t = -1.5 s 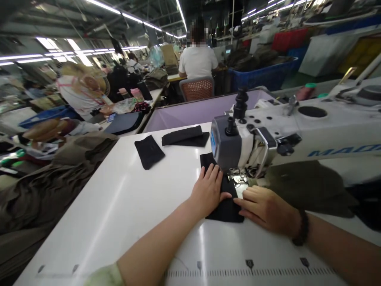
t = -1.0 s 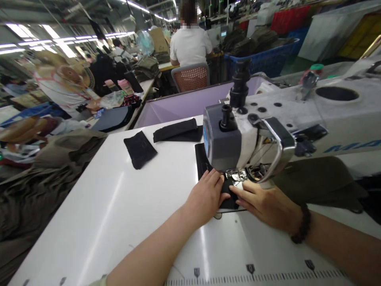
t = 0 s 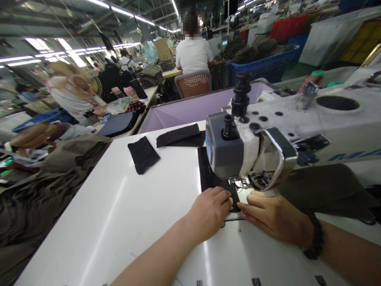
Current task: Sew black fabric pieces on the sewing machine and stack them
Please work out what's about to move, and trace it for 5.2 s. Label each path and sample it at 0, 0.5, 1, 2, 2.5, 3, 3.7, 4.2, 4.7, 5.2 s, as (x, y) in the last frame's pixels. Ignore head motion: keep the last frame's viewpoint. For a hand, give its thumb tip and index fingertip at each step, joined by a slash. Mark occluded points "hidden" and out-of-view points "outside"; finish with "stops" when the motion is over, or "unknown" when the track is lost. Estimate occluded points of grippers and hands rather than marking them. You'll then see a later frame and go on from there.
black folded fabric piece: (215, 183) (207, 167) (204, 163) (199, 206) (197, 191) (194, 179) (207, 204) (218, 189) (214, 179) (214, 181)
left hand: (232, 204)/(231, 203) (227, 190)/(226, 192) (226, 188)/(228, 185) (235, 229)/(238, 218) (230, 208)/(234, 195) (223, 190)/(227, 189) (184, 192)/(183, 170) (230, 212)/(232, 200) (225, 199)/(229, 189) (232, 209)/(234, 203)
right hand: (243, 209)/(238, 208) (243, 198)/(234, 191) (244, 197)/(233, 190) (249, 224)/(249, 225) (244, 202)/(238, 198) (245, 199)/(238, 195) (248, 209)/(244, 210) (246, 215)/(240, 212) (243, 204)/(234, 198) (243, 208)/(240, 209)

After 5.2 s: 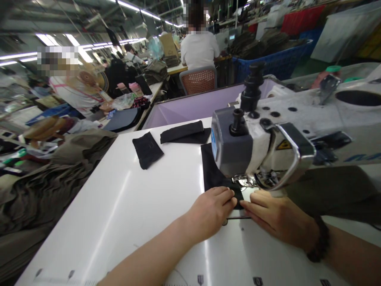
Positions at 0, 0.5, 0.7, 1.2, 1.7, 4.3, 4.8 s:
black folded fabric piece: (218, 179) (209, 163) (209, 161) (208, 159) (203, 204) (183, 147) (183, 147)
black fabric piece with olive reverse side: (337, 192) (337, 192) (337, 192) (337, 192) (337, 192) outside (223, 238)
left hand: (235, 208)/(237, 202) (230, 189)/(232, 188) (229, 186)/(229, 187) (228, 185)/(229, 186) (237, 229)/(237, 217) (197, 274)/(219, 279) (189, 239)/(174, 204)
right hand: (247, 207)/(243, 208) (247, 198)/(238, 191) (247, 198)/(239, 190) (246, 198)/(238, 190) (251, 220)/(248, 219) outside (272, 238)/(272, 202)

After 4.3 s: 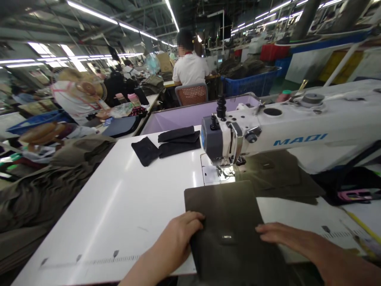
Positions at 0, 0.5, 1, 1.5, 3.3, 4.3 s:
black fabric piece with olive reverse side: (231, 234) (210, 201) (207, 203) (208, 205) (209, 210) (207, 194)
left hand: (191, 235)/(207, 236) (184, 216)/(173, 190) (182, 211)/(185, 203) (181, 215)/(183, 206) (181, 208)/(185, 203) (204, 196)/(210, 192)
right hand: outside/(262, 236) (243, 205)/(245, 183) (241, 207)/(236, 203) (241, 210)/(237, 208) unknown

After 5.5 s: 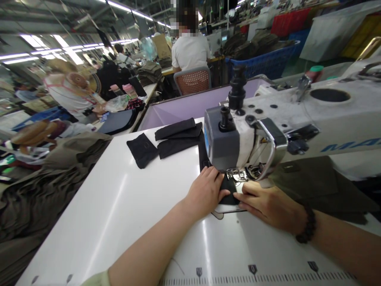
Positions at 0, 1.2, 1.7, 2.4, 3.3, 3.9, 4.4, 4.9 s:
black fabric piece with olive reverse side: (217, 176) (204, 159) (193, 177) (200, 205) (196, 185) (192, 171) (197, 195) (207, 230)
left hand: (231, 192)/(225, 177) (224, 182)/(223, 183) (233, 197)/(223, 186) (234, 225)/(236, 215) (226, 204)/(232, 193) (222, 185)/(226, 182) (220, 217)/(224, 201) (184, 233)/(188, 198)
right hand: (240, 201)/(235, 199) (242, 194)/(234, 188) (242, 194)/(234, 187) (246, 221)/(246, 220) (241, 200)/(237, 195) (241, 197)/(236, 190) (247, 199)/(245, 199) (246, 205)/(246, 208)

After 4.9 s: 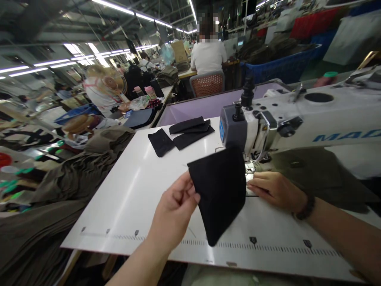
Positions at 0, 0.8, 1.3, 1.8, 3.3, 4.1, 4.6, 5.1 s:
black fabric piece with olive reverse side: (218, 193) (225, 188) (226, 182) (226, 183) (227, 180) stops
left hand: (201, 194)/(205, 170) (226, 191)/(223, 176) (228, 191)/(223, 168) (228, 192)/(226, 171) (220, 203)/(234, 183) (227, 204)/(237, 186) (226, 205)/(239, 188) (229, 209)/(240, 189)
right hand: (251, 187)/(251, 193) (249, 196)/(245, 198) (249, 198)/(239, 194) (253, 194)/(247, 194) (246, 209)/(247, 199) (249, 208)/(247, 199) (254, 210)/(253, 205) (256, 210)/(251, 203)

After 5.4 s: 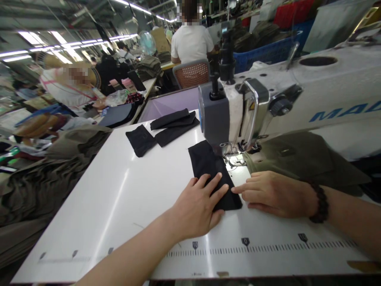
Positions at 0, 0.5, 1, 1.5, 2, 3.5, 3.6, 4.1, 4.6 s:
black fabric piece with olive reverse side: (213, 176) (214, 175) (214, 175) (214, 175) (214, 176) (213, 168) (214, 166) (212, 163) (213, 160)
left hand: (224, 212)/(229, 186) (225, 205)/(228, 185) (227, 209)/(231, 188) (222, 196)/(227, 181) (223, 203)/(229, 186) (225, 194)/(226, 176) (224, 189)/(226, 173) (221, 181)/(225, 169) (220, 177)/(225, 166)
right hand: (248, 203)/(243, 204) (249, 206)/(244, 204) (249, 207)/(246, 205) (249, 206)/(242, 204) (250, 211)/(242, 206) (244, 206)/(238, 200) (242, 202)/(236, 196) (238, 196)/(231, 190) (237, 193)/(230, 187)

